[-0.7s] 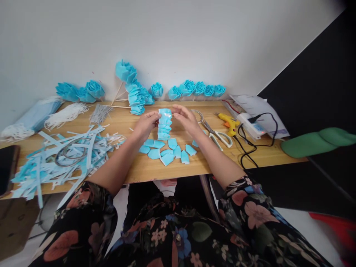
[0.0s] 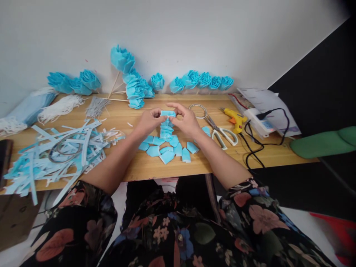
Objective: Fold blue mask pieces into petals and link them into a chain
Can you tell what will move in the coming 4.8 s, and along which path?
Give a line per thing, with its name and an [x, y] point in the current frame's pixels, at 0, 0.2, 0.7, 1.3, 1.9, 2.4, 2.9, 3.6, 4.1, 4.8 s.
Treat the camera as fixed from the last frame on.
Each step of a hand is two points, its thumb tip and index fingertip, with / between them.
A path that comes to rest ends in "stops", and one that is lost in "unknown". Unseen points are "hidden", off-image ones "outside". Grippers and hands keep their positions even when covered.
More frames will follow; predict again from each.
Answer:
chain of folded blue mask petals: [167, 125] [165, 124] [169, 121] [168, 120] [169, 122] [169, 123] [164, 123] [162, 106] [165, 107] [165, 108]
left hand: [168, 117]/[163, 118] [165, 115]/[163, 116] [167, 109]/[166, 114] [167, 112]/[164, 117] [169, 114]/[166, 118] [168, 115]/[166, 117] [166, 111]/[165, 115] [169, 114]/[168, 116] stops
right hand: [170, 118]/[166, 104] [174, 115]/[167, 103] [174, 111]/[171, 101] [173, 113]/[173, 117] [173, 114]/[174, 118] [174, 114]/[175, 118] [172, 114]/[168, 105] [170, 112]/[168, 109] [170, 114]/[167, 113] [170, 116]/[166, 114]

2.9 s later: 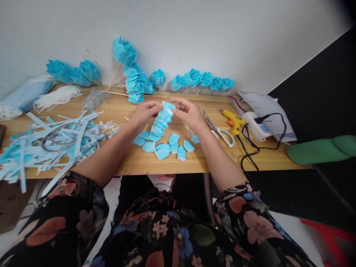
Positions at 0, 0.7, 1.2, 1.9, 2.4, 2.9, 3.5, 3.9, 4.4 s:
chain of folded blue mask petals: [162, 119] [161, 102] [164, 103] [164, 104] stops
left hand: [165, 107]/[163, 111] [167, 111]/[166, 113] [165, 110]/[163, 112] [166, 112]/[163, 113] [166, 112]/[163, 113] [166, 113]/[164, 112] [166, 113]/[164, 112] [164, 114]/[163, 112] [168, 113]/[164, 111]
right hand: [171, 111]/[167, 102] [169, 108]/[167, 106] stops

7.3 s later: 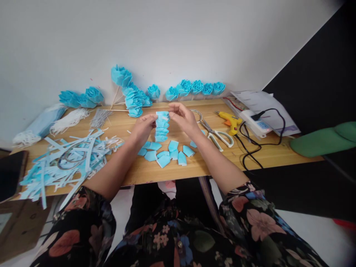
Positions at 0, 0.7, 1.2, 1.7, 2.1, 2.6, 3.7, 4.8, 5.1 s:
right hand: [169, 114]/[167, 109] [168, 121]/[162, 109] [167, 119]/[163, 109] [170, 114]/[169, 112] [165, 118]/[166, 122] [165, 120]/[168, 122] [166, 121]/[166, 122] stops

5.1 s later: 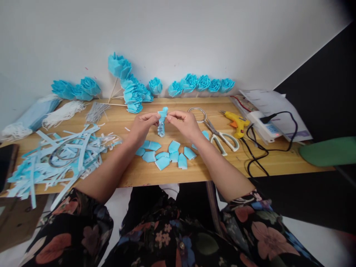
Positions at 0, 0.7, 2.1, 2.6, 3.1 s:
chain of folded blue mask petals: [162, 122] [162, 122] [156, 112] [159, 117] [167, 123]
left hand: [162, 115]/[160, 124] [161, 114]/[160, 123] [149, 107]/[146, 114] [150, 104]/[154, 106] [147, 109]/[146, 103]
right hand: [167, 117]/[165, 121] [168, 116]/[168, 121] [85, 125]/[83, 127] [163, 96]/[162, 93] [171, 116]/[167, 109]

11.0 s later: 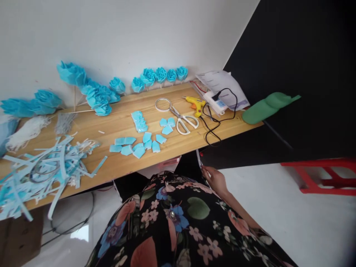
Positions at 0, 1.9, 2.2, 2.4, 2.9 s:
right hand: [203, 168]/[199, 168] [174, 143]/[170, 142] stops

